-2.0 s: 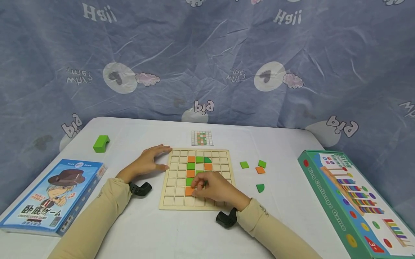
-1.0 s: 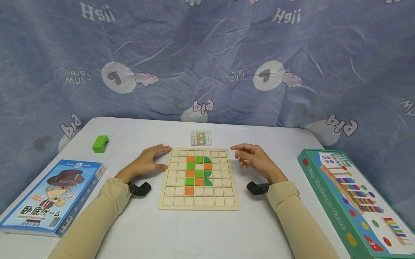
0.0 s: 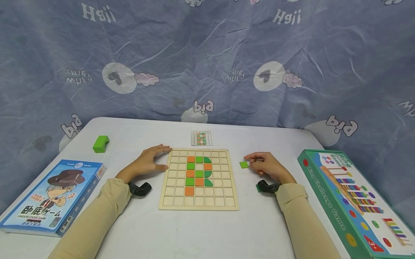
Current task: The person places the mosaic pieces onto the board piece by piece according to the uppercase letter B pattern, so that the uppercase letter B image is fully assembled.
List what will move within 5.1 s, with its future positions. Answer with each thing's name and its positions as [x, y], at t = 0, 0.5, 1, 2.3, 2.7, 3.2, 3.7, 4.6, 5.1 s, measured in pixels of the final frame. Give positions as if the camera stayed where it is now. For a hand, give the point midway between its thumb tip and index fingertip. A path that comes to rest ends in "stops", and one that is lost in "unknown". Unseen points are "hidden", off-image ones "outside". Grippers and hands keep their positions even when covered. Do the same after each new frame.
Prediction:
light green square tile: [244, 165] [244, 163] [237, 160] [210, 189] stops
right hand: [252, 163] [250, 165] [244, 162] [219, 191] [218, 193] [217, 192] [223, 175] [267, 152] [267, 158]

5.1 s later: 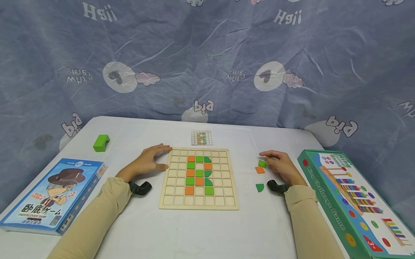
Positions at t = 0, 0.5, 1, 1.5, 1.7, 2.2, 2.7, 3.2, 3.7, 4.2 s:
light green square tile: [262, 163] [260, 163] [258, 159] [254, 155] [248, 152] [233, 154] [215, 163] [199, 173] [192, 181] [190, 196]
right hand: [267, 158] [264, 162] [264, 161] [261, 157] [255, 155] [240, 156] [223, 164] [206, 175] [199, 183] [198, 198]

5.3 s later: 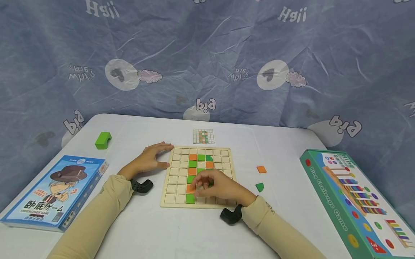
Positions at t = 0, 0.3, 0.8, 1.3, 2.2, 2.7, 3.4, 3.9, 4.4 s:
orange square tile: [261, 169] [261, 169] [261, 169] [261, 169] [261, 169] [262, 169] [255, 167] [244, 166] [228, 170]
right hand: [198, 192] [205, 179] [228, 159] [256, 153] [270, 165] [269, 171] [264, 168] [252, 169] [236, 173]

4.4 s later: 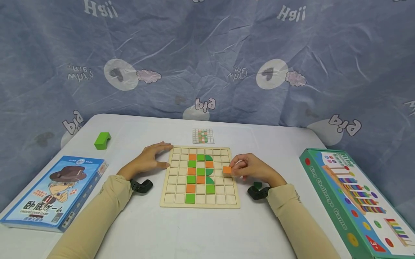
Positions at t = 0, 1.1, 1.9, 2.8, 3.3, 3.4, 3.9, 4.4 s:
orange square tile: [228, 170] [204, 194] [200, 198] stops
right hand: [235, 172] [214, 195] [209, 201] [208, 201] [211, 192] [216, 188] [250, 182] [262, 187]

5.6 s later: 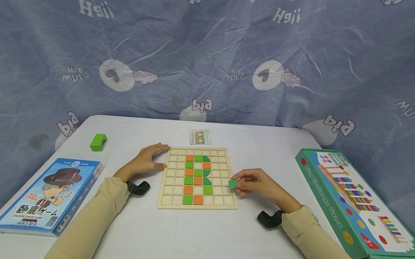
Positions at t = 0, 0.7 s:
dark green quarter-circle tile: [233, 184] [210, 198]
right hand: [239, 184] [217, 197]

